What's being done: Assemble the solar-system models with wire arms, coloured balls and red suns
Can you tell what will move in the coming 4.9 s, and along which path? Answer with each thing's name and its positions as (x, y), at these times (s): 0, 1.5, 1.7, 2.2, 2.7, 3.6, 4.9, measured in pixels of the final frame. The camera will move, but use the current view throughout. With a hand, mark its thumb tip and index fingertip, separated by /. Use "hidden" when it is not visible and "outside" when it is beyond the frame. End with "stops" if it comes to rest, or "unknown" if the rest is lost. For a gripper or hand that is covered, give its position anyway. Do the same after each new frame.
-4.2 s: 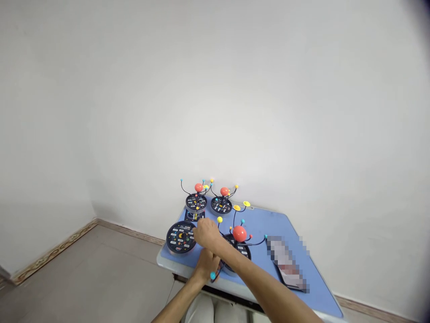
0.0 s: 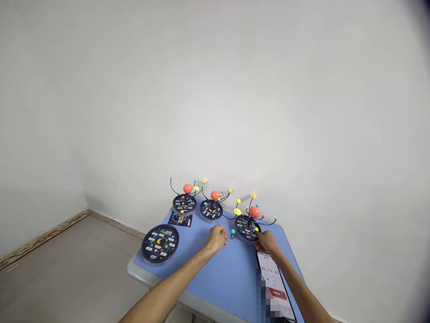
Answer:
round black printed base lid: (160, 243) (190, 258) (190, 258) (191, 257) (189, 258) hidden (217, 260)
clear round tub of model parts: (161, 258) (190, 270) (189, 269) (190, 269) (188, 264) (183, 255) (181, 255)
left hand: (233, 230)/(230, 229) (185, 284)/(177, 239) (181, 283)/(178, 239) (181, 283)/(178, 241) (180, 275)/(173, 240) (177, 275)/(174, 239) (175, 275)/(171, 244)
right hand: (251, 228)/(252, 229) (207, 253)/(203, 261) (209, 255)/(203, 267) (211, 256)/(206, 265) (187, 272)/(179, 285) unknown

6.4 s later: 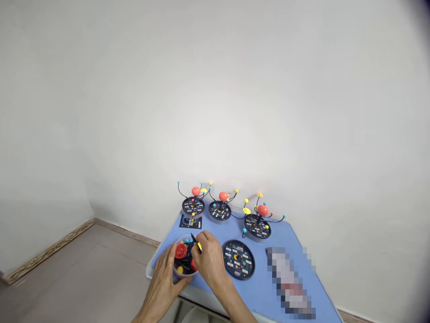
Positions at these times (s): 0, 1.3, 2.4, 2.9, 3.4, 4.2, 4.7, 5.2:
assembled solar-system model with red sun: (259, 223) (262, 221) (270, 223) stops
round black printed base lid: (238, 259) (238, 259) (238, 259) (238, 259) (237, 263) (234, 272) stops
short black centre post: (194, 239) hidden hidden (291, 239) (255, 262) (238, 266) stops
left hand: (185, 270)/(176, 242) (267, 248)/(260, 234) (272, 249)/(269, 241) (265, 278)/(266, 269) (230, 293)/(233, 276) (236, 295)/(226, 258) stops
right hand: (201, 245)/(195, 248) (269, 231)/(272, 235) (276, 235)/(279, 240) (287, 238)/(287, 250) (257, 251)/(254, 259) (239, 265)/(236, 266) (236, 264)/(235, 271) (235, 266)/(238, 276)

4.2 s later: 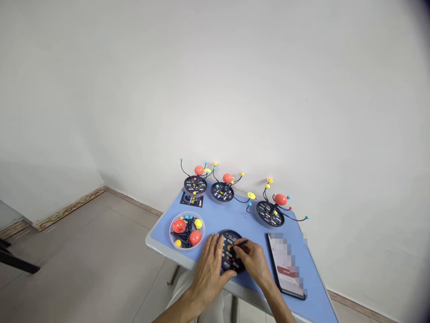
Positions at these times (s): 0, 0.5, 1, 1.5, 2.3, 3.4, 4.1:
left hand: (229, 270)/(223, 237) (226, 268)/(223, 237) (230, 268)/(223, 238) (233, 270)/(223, 237) (232, 269)/(223, 238) (227, 283)/(224, 252) (176, 255)/(181, 245)
right hand: (236, 246)/(233, 246) (233, 245)/(231, 250) (232, 246)/(234, 255) (241, 251)/(234, 245) (233, 248)/(231, 255) (223, 241)/(221, 244) (188, 226)/(194, 224)

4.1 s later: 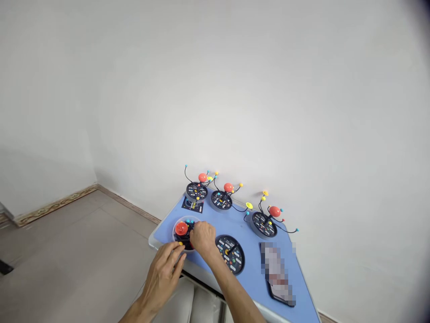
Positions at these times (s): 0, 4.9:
left hand: (181, 254)/(186, 246) (223, 268)/(223, 259)
right hand: (189, 230)/(195, 229) (247, 269)/(238, 261)

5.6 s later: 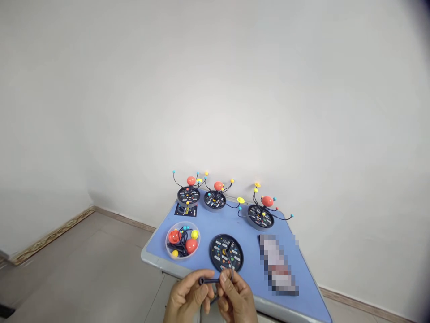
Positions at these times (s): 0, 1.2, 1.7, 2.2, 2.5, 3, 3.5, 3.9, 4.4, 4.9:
straight black arm connector with ring: (208, 281) outside outside (207, 296) (207, 295) (208, 297) (208, 296) (209, 298) (227, 280) (231, 265)
curved black wire arm: (230, 274) hidden (234, 304) (258, 305) (256, 302) (256, 304) (252, 305) (251, 302) (261, 284) (267, 272)
left hand: (207, 287)/(213, 275) outside (214, 320)/outside (200, 292)/(200, 286) (200, 292)/(201, 289) (203, 294)/(203, 290) (203, 294)/(202, 290) (202, 296)/(203, 292) (222, 277)/(222, 275) (228, 263)/(227, 261)

